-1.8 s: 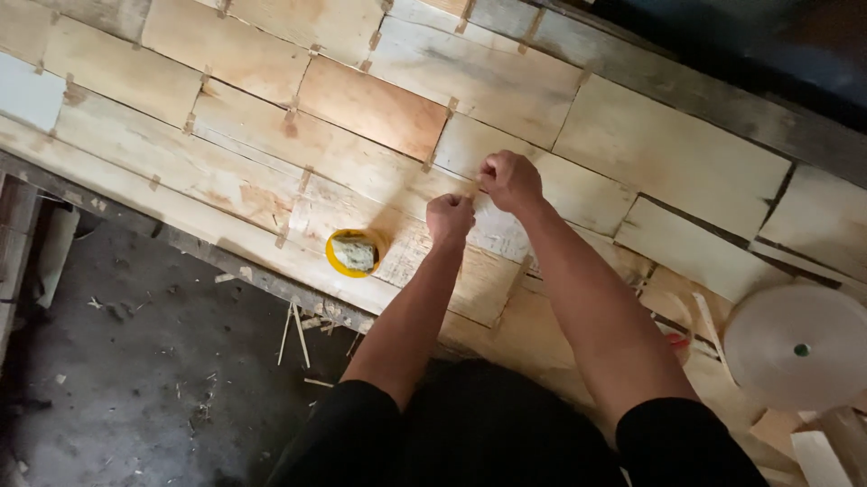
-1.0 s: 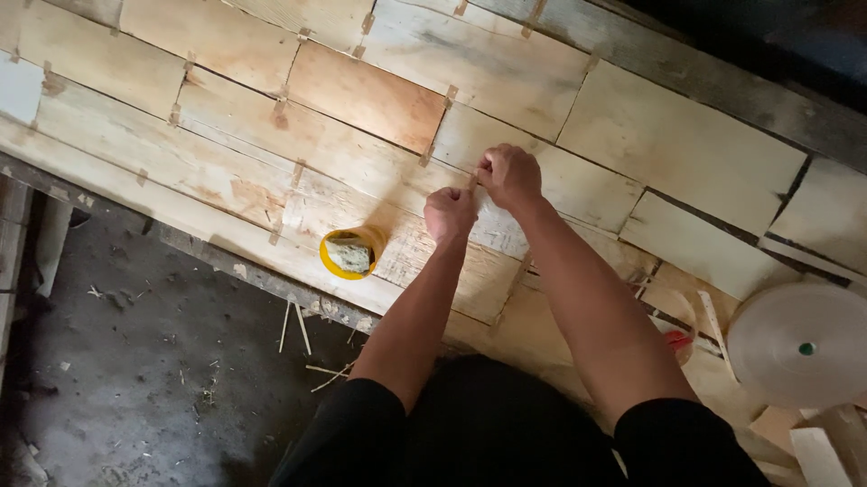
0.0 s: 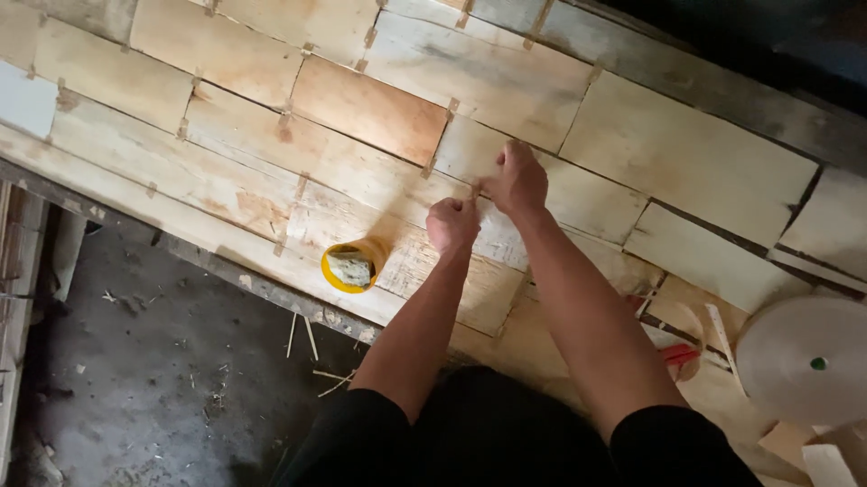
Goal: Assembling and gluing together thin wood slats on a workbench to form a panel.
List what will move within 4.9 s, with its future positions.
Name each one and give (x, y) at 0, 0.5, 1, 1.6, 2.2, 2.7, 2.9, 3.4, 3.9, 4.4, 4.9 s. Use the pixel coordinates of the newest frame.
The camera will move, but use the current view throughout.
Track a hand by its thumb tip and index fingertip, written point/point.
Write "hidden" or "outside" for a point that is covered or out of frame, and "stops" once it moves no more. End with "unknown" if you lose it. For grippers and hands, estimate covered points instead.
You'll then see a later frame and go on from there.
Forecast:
red utility knife: (676, 354) (676, 354) (676, 354) (676, 354) (647, 368) (625, 353) (635, 344) (649, 327) (580, 246) (570, 235) (562, 256)
short strip of brown paper tape: (473, 195) (472, 195) (470, 195) (464, 194) (458, 189) (451, 185) (451, 185) (457, 188) (463, 192) (464, 194) (460, 225)
left hand: (472, 194)/(470, 215) (470, 193)/(469, 216) (473, 191)/(466, 222) (473, 185)/(463, 217) (467, 176)/(456, 215) (457, 173)/(447, 204) (458, 171)/(448, 206) (466, 181)/(455, 223) (463, 189)/(460, 213) stops
right hand: (478, 180)/(503, 163) (471, 193)/(497, 168) (472, 180)/(500, 165) (533, 248)/(545, 231) (628, 349)/(680, 356) (600, 362)/(621, 367) (621, 362)/(629, 362) (626, 359)/(629, 348) (579, 280)/(594, 268) (582, 251)/(594, 255) (576, 244)/(565, 241)

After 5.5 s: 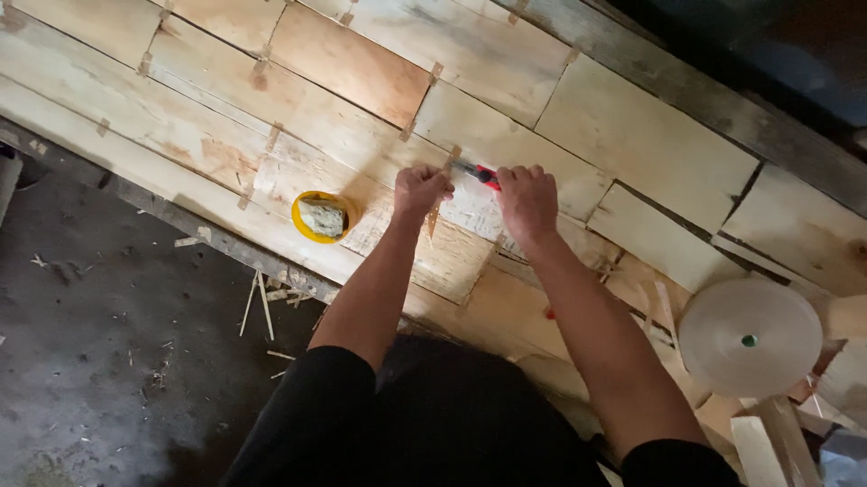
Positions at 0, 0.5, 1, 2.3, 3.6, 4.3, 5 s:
red utility knife: (486, 176) (477, 173) (476, 170) (502, 196) (484, 267) stops
short strip of brown paper tape: (438, 200) (436, 202) (436, 203) (436, 206) (340, 348) (398, 298) (455, 305)
left hand: (444, 173)/(447, 180) (443, 172)/(447, 177) (444, 171)/(447, 177) (434, 166)/(441, 172) (336, 301)/(347, 302) (407, 273)/(411, 262) (458, 296)/(459, 290)
right hand: (497, 195)/(503, 181) (488, 188)/(491, 173) (499, 181)/(492, 176) (516, 210)/(523, 198) (413, 220)/(432, 160) (430, 251)/(418, 225) (476, 288)/(467, 263)

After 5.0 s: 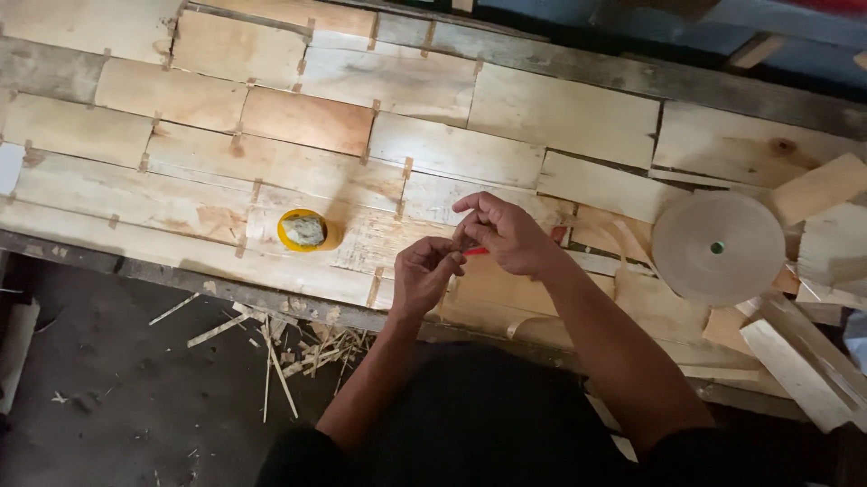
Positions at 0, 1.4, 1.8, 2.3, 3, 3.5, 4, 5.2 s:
short strip of brown paper tape: (457, 257) (473, 226) (476, 163) (477, 152) (478, 149) (477, 152) (475, 148) (473, 143)
left hand: (458, 254)/(457, 250) (478, 234)/(477, 230) (474, 169)/(473, 166) (470, 154)/(474, 163) (476, 148)/(479, 158) (480, 139)/(479, 161) (478, 135)/(476, 163) (472, 135)/(475, 152)
right hand: (467, 229)/(455, 213) (480, 222)/(488, 226) (485, 143)/(490, 127) (482, 122)/(484, 110) (481, 129)/(484, 112) (482, 128)/(477, 108) (476, 138)/(499, 111) (485, 265)/(478, 234)

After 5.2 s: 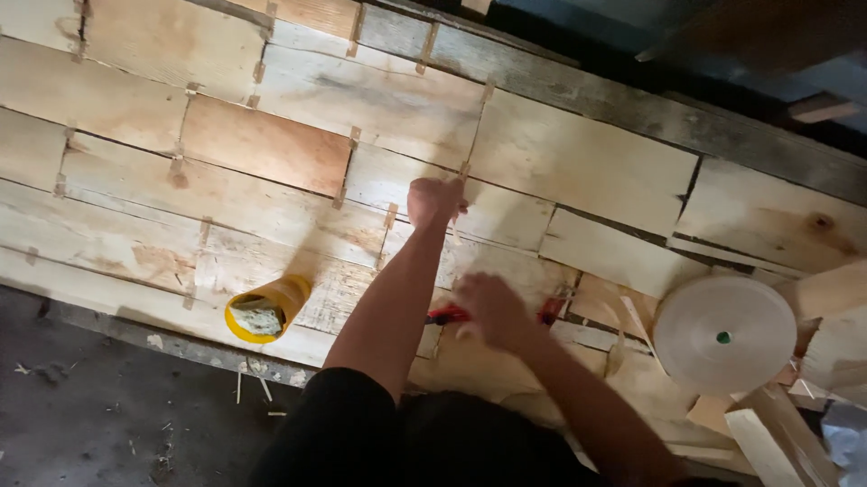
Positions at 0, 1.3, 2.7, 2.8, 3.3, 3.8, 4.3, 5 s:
red utility knife: (447, 315) (497, 182) (489, 180) (493, 183) (472, 320) (477, 336) stops
short strip of brown paper tape: (461, 189) (457, 202) (452, 206) (449, 203) hidden hidden hidden hidden
left hand: (460, 179)/(462, 200) (457, 185)/(459, 194) (459, 185)/(459, 188) (454, 180)/(456, 185) (397, 248)/(391, 224) (408, 309)/(368, 274) (411, 306)/(378, 271) (406, 304)/(371, 273)
right hand: (459, 340)/(456, 299) (511, 197)/(509, 177) (509, 188)/(506, 179) (511, 186)/(509, 177) (487, 316)/(473, 310) (470, 305)/(470, 269) (437, 202)/(462, 149) (469, 255)/(495, 206)

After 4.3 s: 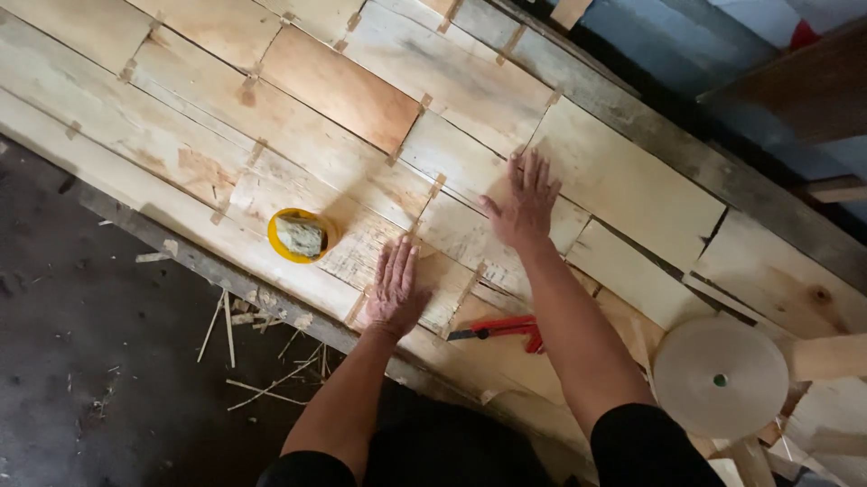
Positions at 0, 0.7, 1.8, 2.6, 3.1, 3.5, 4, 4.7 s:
large roll of brown paper tape: (719, 379) (719, 379) (719, 379) (725, 370) (728, 365) (734, 362) (700, 296) (420, 105)
left hand: (433, 290)/(414, 247) (429, 287)/(407, 246) (430, 314)/(400, 272) (432, 408)/(365, 388) (448, 418)/(380, 408) (443, 413)/(369, 384) (411, 395)/(333, 370) (317, 430)/(233, 443)
right hand: (480, 198)/(516, 153) (503, 252)/(541, 208) (564, 407)/(576, 374) (648, 401)/(718, 363) (668, 410)/(696, 352) (681, 399)/(714, 341) (653, 350)/(764, 282) (397, 177)/(384, 78)

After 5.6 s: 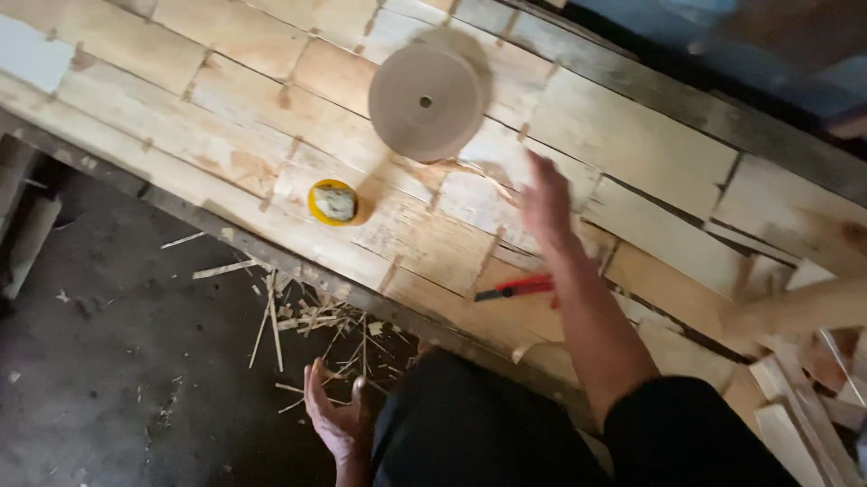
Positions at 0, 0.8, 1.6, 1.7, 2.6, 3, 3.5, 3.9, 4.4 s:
curled tan wood veneer slat: (802, 311) (802, 311) (802, 311) (802, 311) (802, 311) (802, 311) (821, 300) (858, 329) outside
left hand: (364, 376)/(313, 365) (388, 378)/(335, 359) (394, 370)/(344, 345) (393, 370)/(342, 346) (367, 365)/(318, 345) (394, 344)/(376, 328) (528, 352)/(517, 334) (532, 352)/(520, 336) (514, 348)/(501, 329)
right hand: (521, 187)/(525, 147) (537, 221)/(551, 172) (607, 274)/(623, 239) (604, 269)/(622, 234) unknown

